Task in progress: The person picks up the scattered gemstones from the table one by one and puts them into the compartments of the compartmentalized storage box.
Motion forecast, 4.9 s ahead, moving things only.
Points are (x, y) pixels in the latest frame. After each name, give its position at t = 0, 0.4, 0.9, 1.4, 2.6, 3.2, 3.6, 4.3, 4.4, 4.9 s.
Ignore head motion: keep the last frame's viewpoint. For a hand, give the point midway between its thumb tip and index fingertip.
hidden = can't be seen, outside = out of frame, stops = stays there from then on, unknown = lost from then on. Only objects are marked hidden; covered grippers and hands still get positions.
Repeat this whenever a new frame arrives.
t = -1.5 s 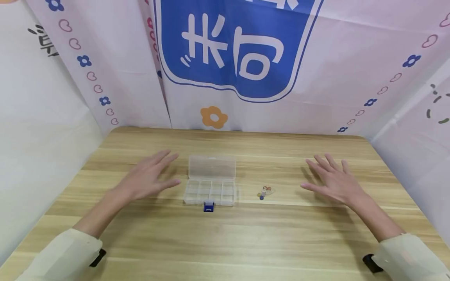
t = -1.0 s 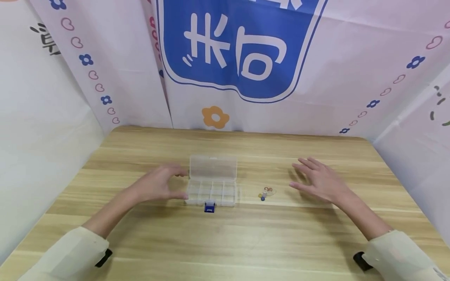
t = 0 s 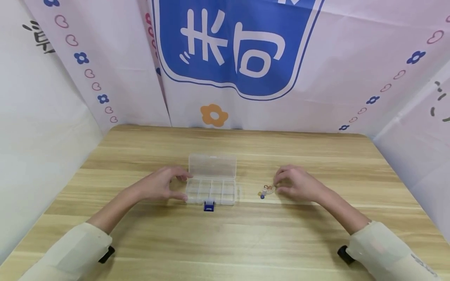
pale pink gemstone: (274, 190) (274, 189) (272, 188) (272, 185) (272, 181) (267, 178) (263, 176) (250, 172) (247, 172) (236, 174)
right hand: (269, 188) (268, 189) (267, 189) (267, 185) (268, 181) (262, 179) (258, 178) (244, 174) (241, 174) (230, 176)

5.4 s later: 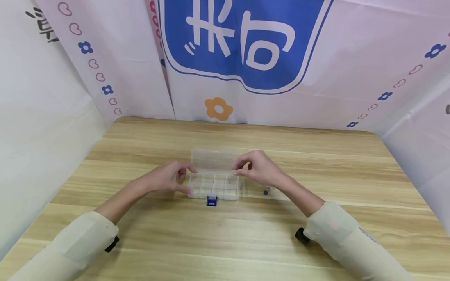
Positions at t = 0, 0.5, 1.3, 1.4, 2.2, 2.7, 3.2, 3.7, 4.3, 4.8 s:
pale pink gemstone: (233, 171) (226, 172) (217, 174) (215, 174) (205, 176) (200, 175) (195, 178) stops
right hand: (227, 172) (220, 174) (211, 175) (210, 175) (199, 177) (195, 177) (190, 178) (190, 178) (197, 173) (213, 173)

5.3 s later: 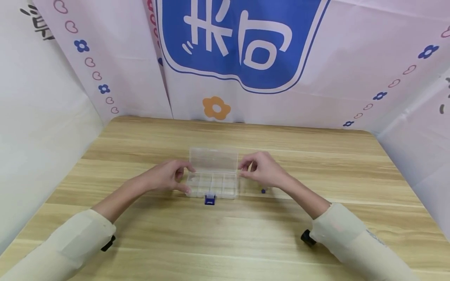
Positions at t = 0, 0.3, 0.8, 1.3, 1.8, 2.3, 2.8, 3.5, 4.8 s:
orange gemstone: hidden hidden hidden (270, 182) (270, 181) (268, 173) (263, 169) (250, 169) (220, 178)
right hand: (233, 173) (246, 176) (260, 178) (264, 183) (264, 183) (264, 175) (259, 170) (245, 169) (215, 179)

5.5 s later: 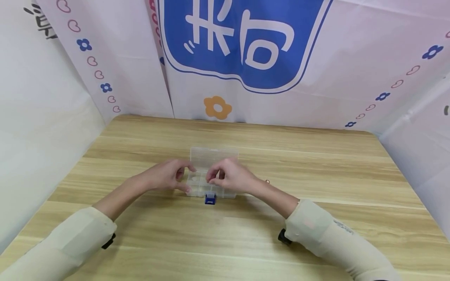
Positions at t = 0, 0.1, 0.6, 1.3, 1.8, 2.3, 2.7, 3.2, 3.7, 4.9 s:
orange gemstone: (208, 182) (206, 182) (197, 185) (193, 186) stops
right hand: (203, 182) (200, 183) (191, 186) (189, 186) (189, 184) (204, 179) (220, 176) (237, 173) (253, 173) (261, 180)

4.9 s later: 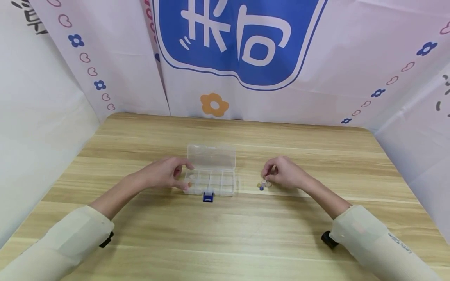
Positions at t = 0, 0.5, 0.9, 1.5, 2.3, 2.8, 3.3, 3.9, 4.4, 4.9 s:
shiny reddish-brown gemstone: (264, 178) (255, 171) (242, 169) (227, 170) (209, 172) (203, 174) stops
right hand: (259, 178) (249, 172) (236, 171) (221, 171) (203, 173) (196, 174) (195, 174) (202, 173) (223, 173) (242, 176)

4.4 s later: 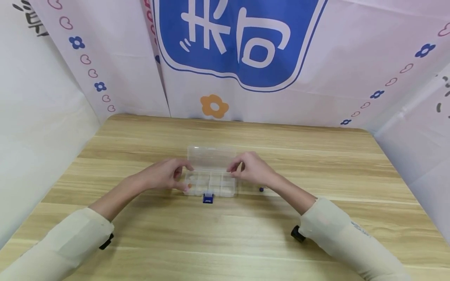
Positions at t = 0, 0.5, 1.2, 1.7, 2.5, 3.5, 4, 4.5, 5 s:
pale lavender gemstone: hidden hidden (263, 184) (262, 183) (250, 174) (232, 174) (224, 172) (218, 173) (211, 177)
right hand: (223, 174) (241, 177) (255, 182) (256, 182) (244, 176) (225, 175) (219, 173) (213, 174) (205, 178)

